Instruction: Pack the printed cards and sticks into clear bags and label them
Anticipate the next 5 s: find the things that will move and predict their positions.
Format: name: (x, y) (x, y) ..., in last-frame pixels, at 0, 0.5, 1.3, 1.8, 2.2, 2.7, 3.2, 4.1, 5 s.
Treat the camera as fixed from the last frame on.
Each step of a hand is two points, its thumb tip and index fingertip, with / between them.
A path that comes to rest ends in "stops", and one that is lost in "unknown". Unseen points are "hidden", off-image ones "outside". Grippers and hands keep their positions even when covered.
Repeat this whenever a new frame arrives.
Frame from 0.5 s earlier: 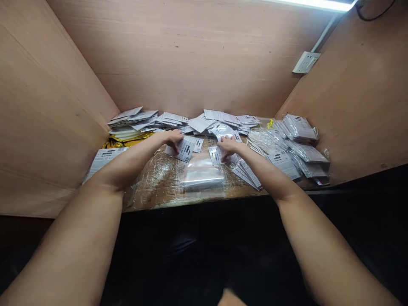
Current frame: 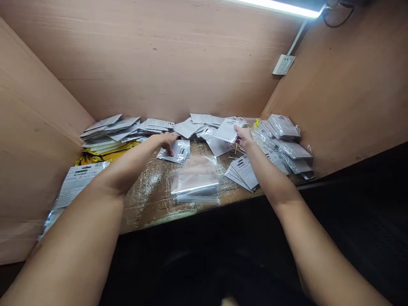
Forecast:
stack of printed cards with gold motif: (243, 173) (243, 173) (243, 173) (244, 171) (243, 173) (263, 167) (246, 171) (232, 163) (260, 199)
white printed cards: (175, 151) hidden hidden (235, 204) (235, 201) hidden hidden hidden hidden
white printed cards: (229, 129) (226, 126) (207, 163) (254, 216) (253, 213) hidden hidden hidden hidden
right hand: (232, 120)/(234, 124) (223, 121)/(226, 125) (207, 177)/(206, 165) (245, 173)/(251, 168) (245, 176)/(246, 167) (255, 174)/(264, 154) (245, 182)/(240, 164) (231, 181)/(232, 167) (262, 209)/(246, 198)

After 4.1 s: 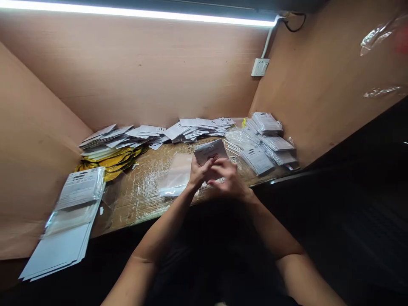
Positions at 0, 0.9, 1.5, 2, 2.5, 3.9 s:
stack of printed cards with gold motif: (212, 159) (238, 190) (237, 170) (254, 202) (238, 210) (208, 225)
clear plastic bag: hidden hidden hidden (187, 172) hidden (206, 167)
left hand: (214, 159)/(206, 154) (235, 200)/(233, 179) (235, 177)/(229, 168) (189, 173)/(178, 166) unknown
right hand: (212, 176)/(213, 163) (240, 199)/(228, 191) (239, 176)/(240, 166) (252, 206)/(256, 198) (240, 213)/(241, 205) (218, 220)/(207, 215)

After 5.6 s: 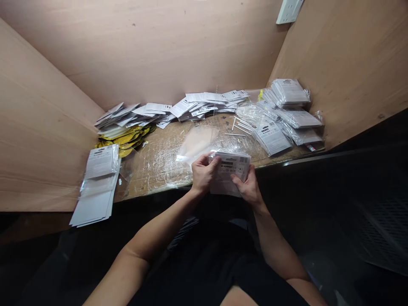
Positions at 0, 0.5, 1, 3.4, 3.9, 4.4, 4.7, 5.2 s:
stack of printed cards with gold motif: (229, 174) (233, 173) (228, 174) (239, 149) (238, 151) (242, 145) (242, 152) (240, 149)
clear plastic bag: (226, 149) (233, 147) (229, 150) (238, 149) (238, 158) (244, 153) (245, 160) (243, 156)
left hand: (220, 158)/(216, 154) (215, 156)/(218, 153) (211, 156)/(213, 160) unknown
right hand: (231, 174)/(240, 165) (235, 171)/(244, 164) (231, 173)/(238, 164) (247, 155)/(245, 154) (250, 152)/(252, 151) (250, 164)/(246, 175) (244, 170)/(243, 181) (237, 174)/(237, 183)

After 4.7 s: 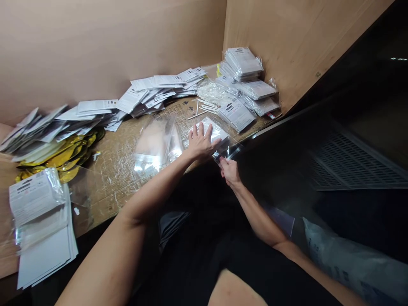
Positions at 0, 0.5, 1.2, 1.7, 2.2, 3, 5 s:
stack of printed cards with gold motif: (212, 136) (209, 133) (205, 127) (206, 127) (204, 127) (208, 138) (207, 41)
clear plastic bag: (216, 143) (213, 140) (207, 134) (208, 133) (207, 134) (211, 146) (207, 41)
left hand: (220, 137)/(211, 124) (214, 147)/(215, 126) (211, 126)/(210, 114) (211, 126)/(211, 114) (211, 126)/(210, 114) (217, 138)/(219, 125) (127, 130)/(126, 131)
right hand: (217, 154)/(220, 164) (211, 160)/(214, 168) (201, 153)/(197, 155) (197, 155)/(197, 157) (199, 158)/(194, 161) (250, 178)/(257, 189) (187, 44)/(196, 68)

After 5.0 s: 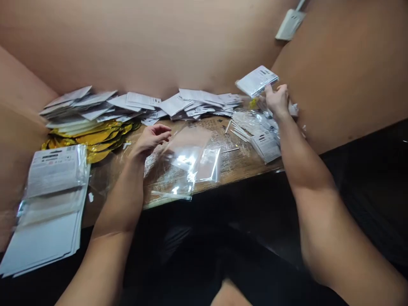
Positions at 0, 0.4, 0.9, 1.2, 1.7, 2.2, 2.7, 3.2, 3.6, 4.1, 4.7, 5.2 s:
stack of printed cards with gold motif: (257, 82) (281, 106) stops
clear plastic bag: (257, 82) (281, 106) stops
pile of empty clear bags: (188, 157) (192, 158) (187, 159) (170, 161) (170, 161) (185, 161) (177, 165) stops
small stack of white printed cards: hidden hidden hidden hidden hidden hidden hidden (191, 99) (188, 96) (193, 86) (180, 127) (177, 128)
left hand: (174, 133)/(170, 132) (173, 171)/(177, 149) (169, 166)/(170, 148) (186, 144)/(186, 121) (166, 107)/(160, 94) unknown
right hand: (256, 85)/(252, 102) (216, 153)/(222, 149) (219, 155)/(226, 154) (218, 144)/(228, 144) (193, 129)/(201, 128) (193, 159)/(200, 163) (212, 113)/(215, 103) (203, 109)/(199, 98) (201, 107)/(198, 102) (203, 97)/(203, 94) (192, 124)/(195, 115) (192, 122)/(194, 120)

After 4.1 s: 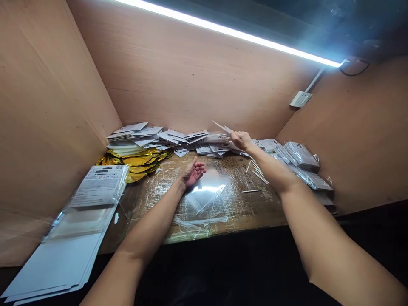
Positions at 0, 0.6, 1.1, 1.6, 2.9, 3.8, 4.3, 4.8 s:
small stack of white printed cards: (224, 130) (212, 162) (209, 162) (206, 157) (193, 162) (251, 195) (272, 208) (262, 197)
left hand: (199, 156)/(203, 164) (209, 167)/(204, 162) (199, 158)/(190, 155) (185, 151)/(184, 152) (187, 160)/(189, 158) (252, 202)/(245, 187) (217, 168)/(211, 165) (197, 159)/(193, 158)
right hand: (231, 139)/(231, 137) (222, 161)/(224, 153) (223, 159)/(223, 157) (234, 154)/(232, 153) unknown

